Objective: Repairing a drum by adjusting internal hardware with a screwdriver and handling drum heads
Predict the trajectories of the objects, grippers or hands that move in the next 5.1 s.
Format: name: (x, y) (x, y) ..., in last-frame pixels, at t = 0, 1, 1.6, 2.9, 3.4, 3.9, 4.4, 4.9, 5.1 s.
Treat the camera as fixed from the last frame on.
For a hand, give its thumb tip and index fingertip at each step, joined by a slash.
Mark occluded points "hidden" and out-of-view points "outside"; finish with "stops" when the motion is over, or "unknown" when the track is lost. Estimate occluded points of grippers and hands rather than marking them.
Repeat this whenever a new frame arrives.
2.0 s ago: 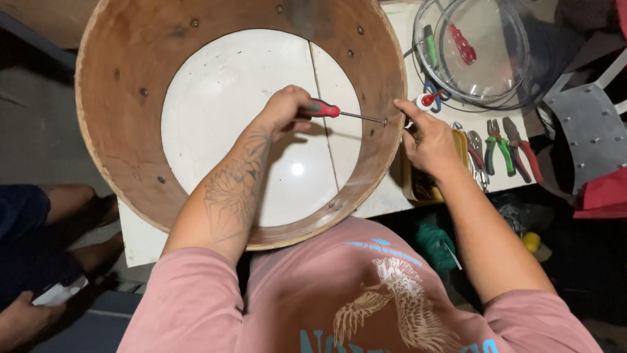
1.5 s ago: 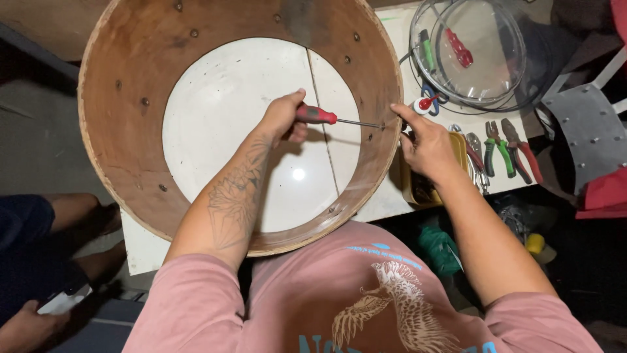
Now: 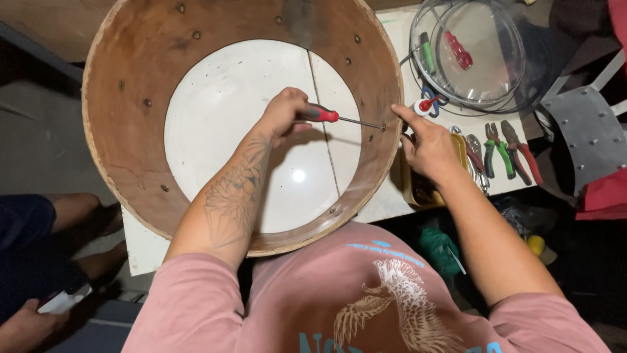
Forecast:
red and black screwdriver: (326, 116) (327, 114) (327, 114) (328, 113) (305, 76) (250, 173) (239, 186) (223, 168) (280, 130)
left hand: (313, 109)/(308, 102) (310, 92)/(306, 100) (308, 94)/(305, 94) (311, 90)/(310, 105) (328, 77)/(302, 78) (278, 198)/(282, 197) (280, 206)/(272, 208) (287, 169)/(279, 170) (360, 138)/(356, 137)
right hand: (404, 140)/(396, 109) (403, 139)/(393, 108) (404, 138)/(395, 109) (412, 140)/(398, 107) (409, 140)/(397, 107) (412, 145)/(397, 107) (421, 149)/(427, 122) (393, 211)/(393, 197) (438, 163)/(418, 160)

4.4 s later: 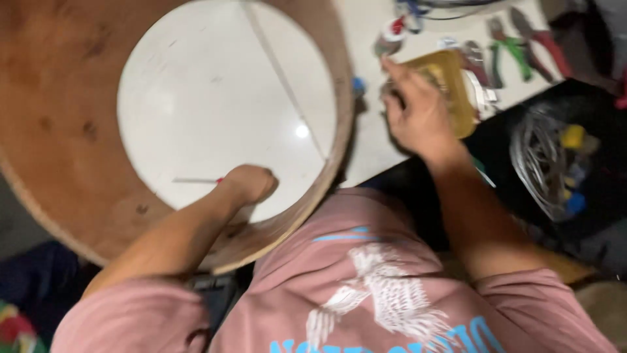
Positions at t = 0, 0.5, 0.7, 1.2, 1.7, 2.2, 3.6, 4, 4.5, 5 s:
red and black screwdriver: (218, 180) (184, 176) (201, 134) outside (239, 102) (245, 78) (267, 95) (267, 91) (262, 86) (231, 91)
left hand: (267, 187)/(259, 192) (255, 154)/(248, 155) (303, 109)/(300, 109) (232, 5)/outside (193, 65)/(208, 79) (234, 95)/(227, 78) (247, 117)/(253, 92) (226, 62)/(246, 86) (235, 84)/(234, 78) (239, 44)/(229, 39)
right hand: (388, 94)/(385, 59) (378, 168)/(375, 153) (407, 110)/(383, 112) (466, 74)/(460, 70) (364, 80)/(360, 65) (357, 81)/(351, 74) (357, 70)/(350, 74) (353, 78)/(349, 68) (352, 97)/(348, 68) (347, 91)/(350, 69)

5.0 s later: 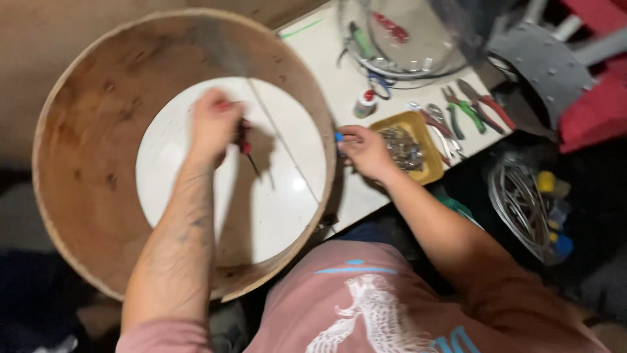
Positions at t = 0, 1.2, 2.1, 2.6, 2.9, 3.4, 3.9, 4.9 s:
red and black screwdriver: (245, 147) (302, 177) (303, 177) stops
drum lug with blue cap: (340, 139) (335, 137) (341, 120) (343, 121) (341, 112) (342, 124) (347, 126) (344, 135)
left hand: (253, 113)/(245, 110) (325, 138)/(328, 138) (325, 138)/(326, 141) (324, 138)/(328, 143) (324, 138)/(329, 141) (322, 137)/(327, 142) (323, 135)/(325, 144) (321, 135)/(325, 138)
right hand: (338, 146)/(340, 129) (343, 145)/(341, 138) (336, 139)/(337, 117) (353, 118)/(333, 119) (343, 121)/(344, 104) (340, 142)/(343, 132) (336, 144)/(335, 131) (338, 145)/(336, 138)

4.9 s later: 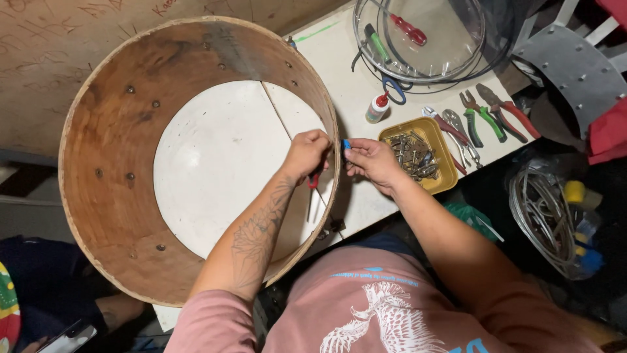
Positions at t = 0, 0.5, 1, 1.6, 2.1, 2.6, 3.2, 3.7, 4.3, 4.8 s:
red and black screwdriver: (313, 182) (315, 184) (315, 184) (313, 185) (316, 186) (307, 98) (396, 166) (434, 159) hidden hidden
drum lug with blue cap: (347, 146) (347, 146) (346, 146) (345, 147) (348, 146) (420, 168) hidden hidden hidden hidden
left hand: (328, 142)/(333, 146) (326, 143)/(332, 151) (327, 142)/(331, 146) (326, 143)/(331, 147) (325, 144)/(332, 149) (311, 102)/(306, 111) (446, 178)/(435, 184) (476, 178)/(467, 169) outside outside
right hand: (345, 153)/(344, 145) (344, 154)/(343, 145) (344, 154)/(343, 145) (344, 155)/(344, 143) (347, 153)/(348, 144) (423, 171)/(429, 161) (505, 153)/(504, 146) outside outside outside

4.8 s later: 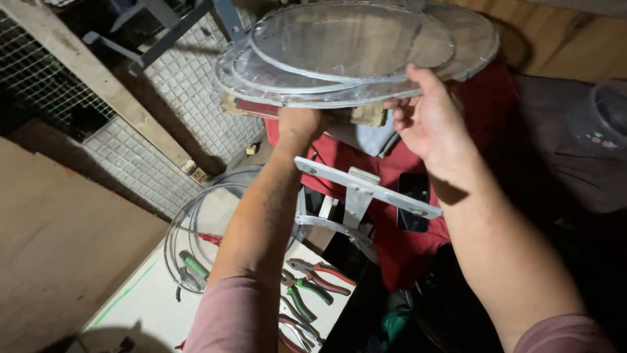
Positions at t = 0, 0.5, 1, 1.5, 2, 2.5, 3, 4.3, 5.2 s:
stack of clear drum heads: (355, 54) (355, 53) (357, 52) (358, 44) (358, 46) (373, 85) (374, 86) (356, 110) (356, 110)
maroon folder with stickers: (269, 108) (255, 106) (269, 105) (272, 100) (247, 103) (178, 190) (159, 172) (348, 55) (337, 56)
left hand: (315, 108)/(315, 114) (293, 112)/(294, 114) (322, 113)/(295, 122) (302, 107)/(292, 118) (273, 121)/(275, 101) (150, 287)/(151, 243) (135, 241)/(122, 221) (323, 94)/(301, 82) (301, 71)/(293, 62)
right hand: (407, 71)/(403, 81) (404, 70)/(401, 71) (406, 62)/(402, 68) (407, 56)/(406, 57) (406, 60)/(400, 71) (406, 111)/(399, 121) (394, 141)/(382, 162) (370, 79)/(376, 88) (381, 82)/(372, 64)

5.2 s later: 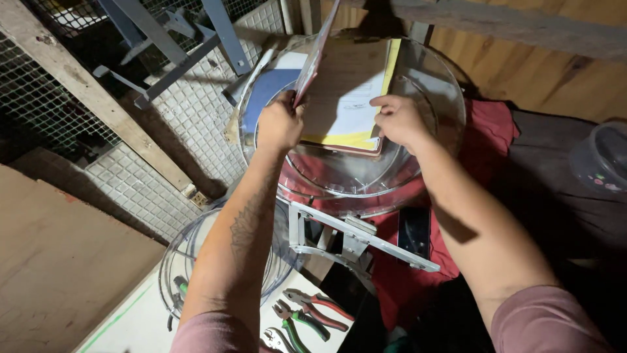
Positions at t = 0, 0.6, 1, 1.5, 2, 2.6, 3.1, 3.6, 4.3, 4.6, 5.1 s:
maroon folder with stickers: (338, 93) (334, 95) (334, 94) (339, 100) (338, 109) hidden hidden hidden hidden hidden hidden
white printed sheet of paper: (351, 90) (351, 90) (348, 94) (349, 99) (439, 62) outside outside hidden hidden hidden hidden
left hand: (303, 106)/(296, 97) (290, 99)/(289, 96) (289, 99)/(290, 96) (297, 101)/(291, 97) (288, 101)/(273, 92) outside outside outside outside outside outside
right hand: (381, 119)/(372, 101) (362, 149)/(364, 119) (356, 154)/(358, 115) (390, 127)/(382, 118) (467, 131)/(446, 111) outside unknown

